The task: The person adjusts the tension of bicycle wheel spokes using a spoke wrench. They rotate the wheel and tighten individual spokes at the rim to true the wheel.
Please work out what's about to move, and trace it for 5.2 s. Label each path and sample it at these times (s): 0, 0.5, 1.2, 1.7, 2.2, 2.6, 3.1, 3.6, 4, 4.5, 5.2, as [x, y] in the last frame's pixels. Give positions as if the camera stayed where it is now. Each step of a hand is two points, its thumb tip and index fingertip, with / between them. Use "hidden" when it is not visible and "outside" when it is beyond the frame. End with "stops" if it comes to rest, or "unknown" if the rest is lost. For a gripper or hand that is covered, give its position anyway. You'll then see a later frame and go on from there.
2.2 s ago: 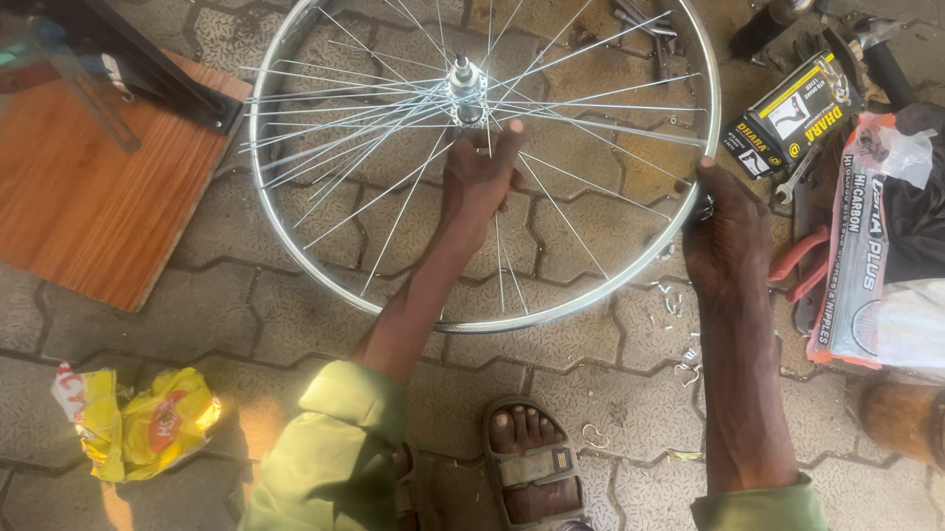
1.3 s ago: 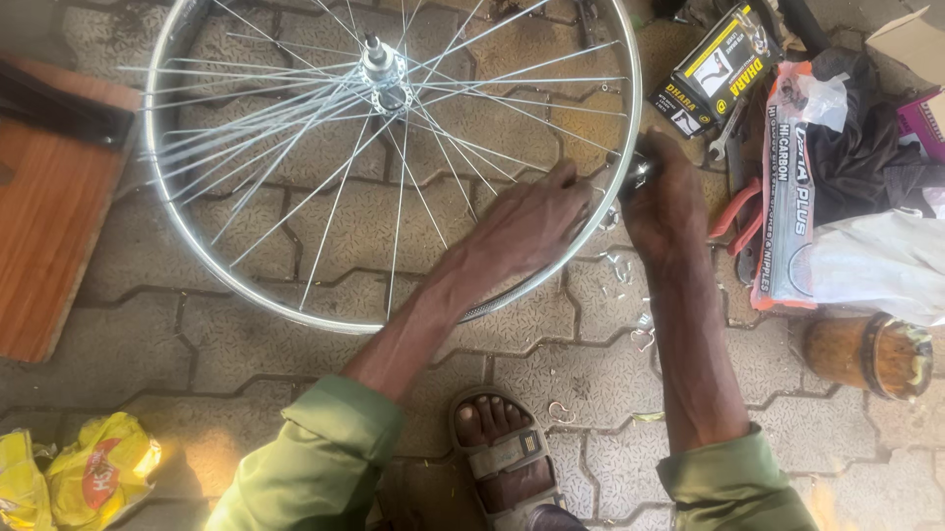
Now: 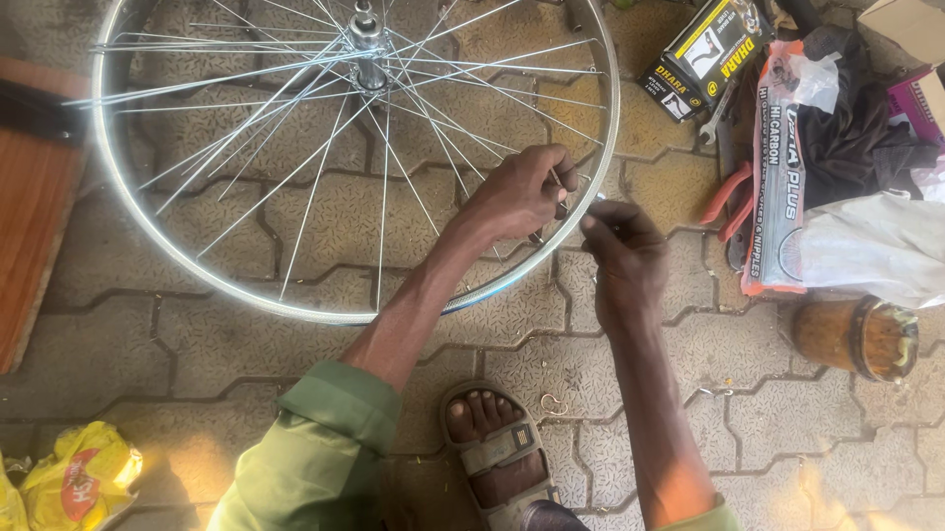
left hand: [559, 201]/[568, 194] [560, 201]/[568, 191] [575, 200]/[579, 184] [573, 204]/[578, 180] [561, 208]/[569, 166] [561, 207]/[570, 162] [570, 187]/[567, 177] [542, 255]/[527, 241] [555, 201]/[570, 190] [564, 196]/[562, 180] [575, 187]/[579, 172]
right hand: [586, 222]/[593, 215] [575, 226]/[585, 217] [578, 221]/[580, 215] [578, 225]/[586, 215] [582, 230]/[579, 222] [587, 241]/[583, 237] [558, 232]/[558, 253] [577, 222]/[568, 231] [582, 225]/[587, 212] [576, 222]/[587, 218] [575, 218]/[580, 205]

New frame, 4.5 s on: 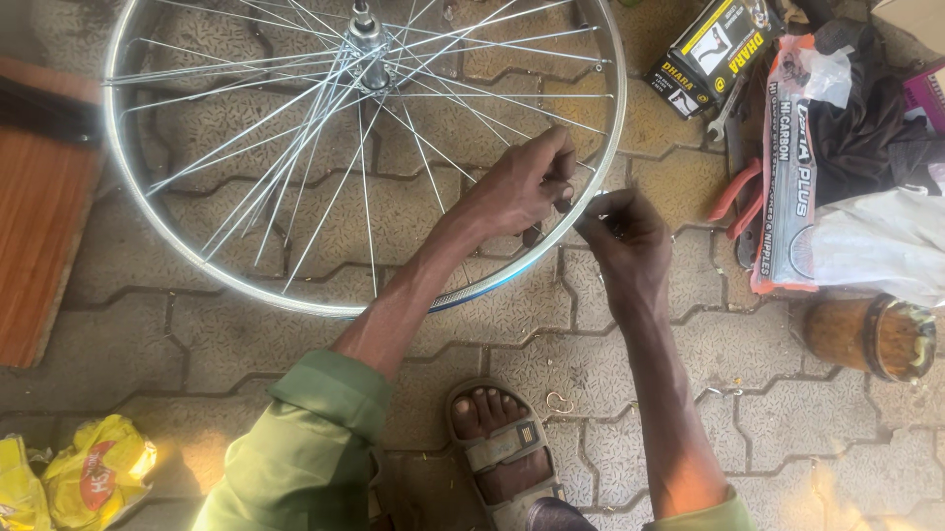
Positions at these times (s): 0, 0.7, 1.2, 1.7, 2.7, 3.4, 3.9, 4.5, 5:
silver spoked bicycle wheel: [371, 65] [366, 60] [366, 60] [364, 63] [370, 63] [365, 64] [361, 76] [354, 81] [354, 83]
left hand: [569, 194]/[567, 178] [580, 184]/[584, 170] [571, 191]/[572, 166] [574, 188]/[566, 158] [582, 173]/[573, 145] [330, 71]/[317, 12] [331, 106]/[323, 67] [358, 96]/[351, 118] [388, 128]/[393, 141]
right hand: [581, 220]/[591, 215] [579, 216]/[585, 203] [582, 212]/[587, 204] [580, 212]/[585, 206] [582, 223]/[593, 202] [560, 213]/[586, 187] [622, 145]/[610, 136] [606, 153]/[607, 138] [607, 149]/[608, 133]

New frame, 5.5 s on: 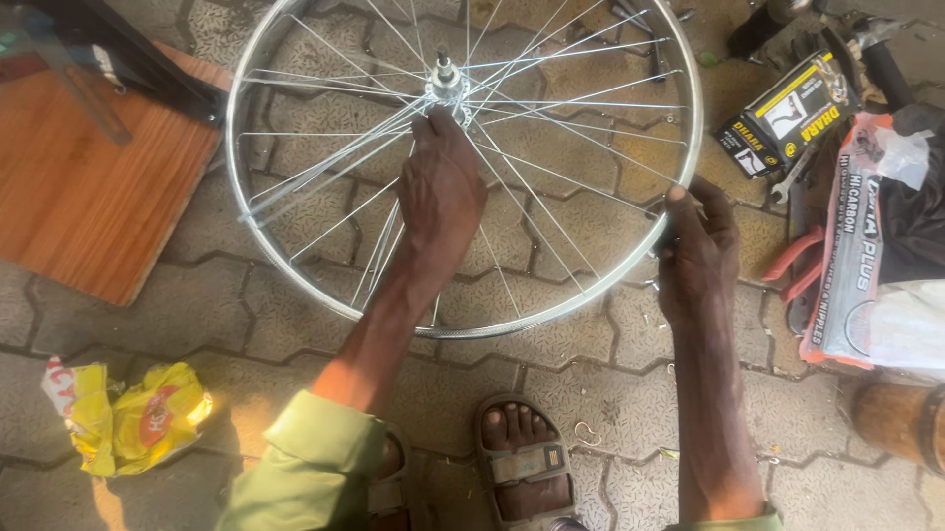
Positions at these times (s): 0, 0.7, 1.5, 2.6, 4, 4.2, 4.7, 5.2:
left hand: [459, 153]/[436, 126] [506, 150]/[485, 140] [610, 228]/[602, 229] [613, 253]/[626, 231] [632, 241]/[639, 221] [627, 244]/[636, 225] [632, 232]/[643, 210] [649, 236]/[652, 209]
right hand: [673, 195]/[674, 181] [673, 195]/[676, 182] [672, 196]/[663, 194] [650, 264]/[652, 254] [633, 264]/[638, 259] [635, 261]/[635, 257] [631, 250]/[642, 247] [638, 243]/[646, 250]

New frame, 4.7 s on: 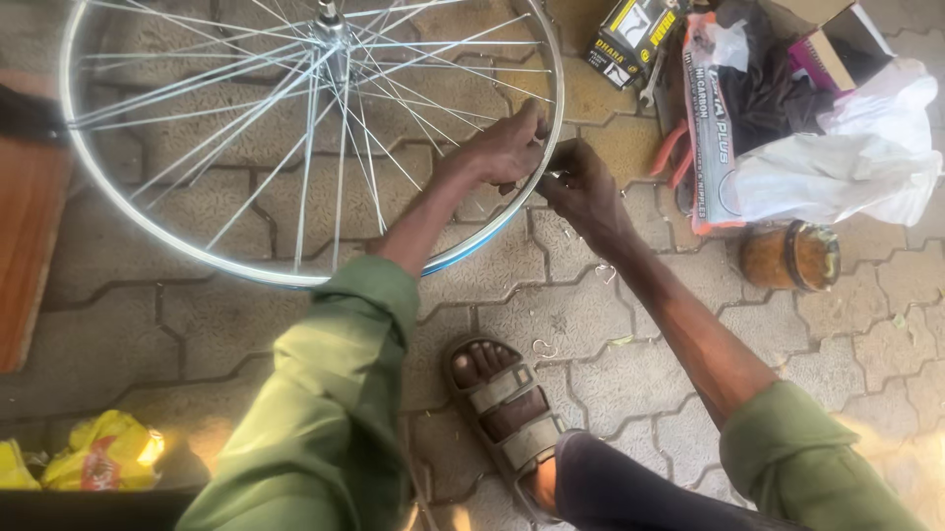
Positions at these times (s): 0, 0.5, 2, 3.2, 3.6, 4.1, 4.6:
left hand: [535, 159]/[539, 136] [550, 158]/[546, 134] [551, 154]/[520, 162] [526, 151]/[524, 140] stops
right hand: [537, 173]/[546, 169] [541, 166]/[550, 172] [537, 189]/[527, 196] [537, 177]/[548, 177] [536, 176]/[546, 174] [531, 178]/[533, 176] [526, 184]/[529, 179]

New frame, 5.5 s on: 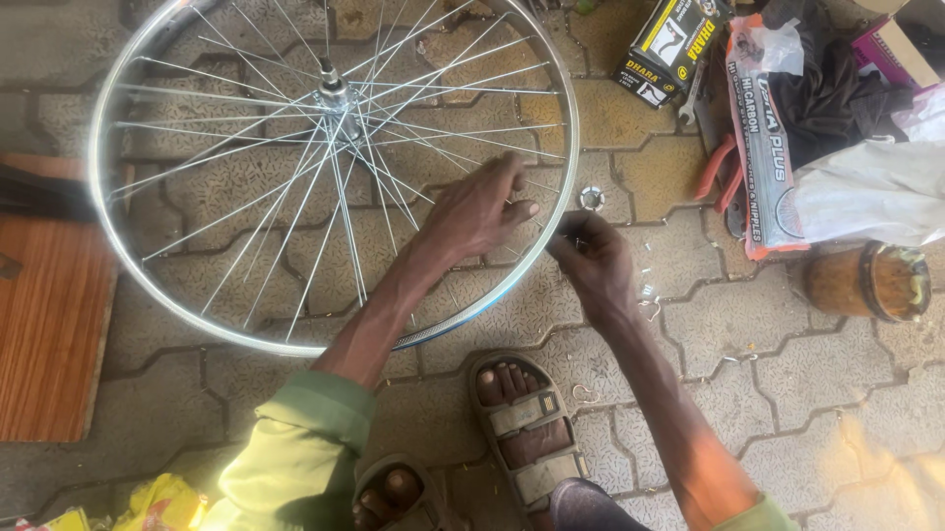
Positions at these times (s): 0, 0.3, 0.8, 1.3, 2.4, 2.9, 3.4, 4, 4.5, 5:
silver spoked bicycle wheel: [343, 114] [341, 113] [342, 117] [345, 116] [343, 120] [347, 118] [412, 101] [416, 110] [390, 105] [381, 108]
left hand: [533, 205]/[522, 189] [542, 201]/[520, 220] [541, 222]/[539, 220] [546, 199]/[525, 223] [509, 175]/[497, 162] [357, 126]/[320, 84] [363, 131]/[360, 90] [415, 133]/[383, 89] [345, 138]/[337, 92] [353, 152]/[357, 122]
right hand: [550, 240]/[555, 233] [563, 228]/[562, 228] [560, 229]/[564, 228] [563, 228]/[566, 229] [561, 219]/[570, 208] [550, 211]/[550, 213] [651, 131]/[641, 127] [623, 181]/[621, 160] [614, 144]/[611, 126] [600, 144]/[597, 128]

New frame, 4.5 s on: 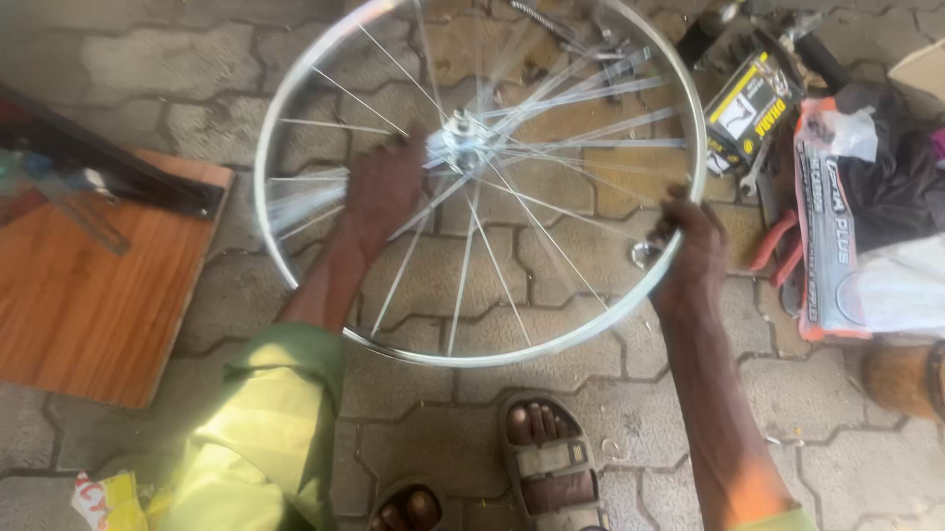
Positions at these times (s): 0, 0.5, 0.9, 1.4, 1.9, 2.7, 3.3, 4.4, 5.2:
silver spoked bicycle wheel: [465, 146] [458, 149] [456, 150] [459, 149] [464, 144] [456, 159] [452, 161] [454, 158] [457, 155]
left hand: [419, 170]/[419, 129] [425, 184]/[435, 158] [434, 174]/[425, 170] [506, 200]/[503, 223] [577, 221]/[566, 212] [484, 168]/[484, 173] [520, 205]/[501, 200] [617, 293]/[621, 280] [602, 292]/[622, 275]
right hand: [674, 207]/[672, 189] [660, 206]/[658, 189] [656, 211]/[655, 194] [661, 202]/[657, 200] [680, 212]/[652, 216] [666, 210]/[651, 216] [681, 200]/[648, 205] [674, 242]/[649, 229] [663, 311]/[654, 299]

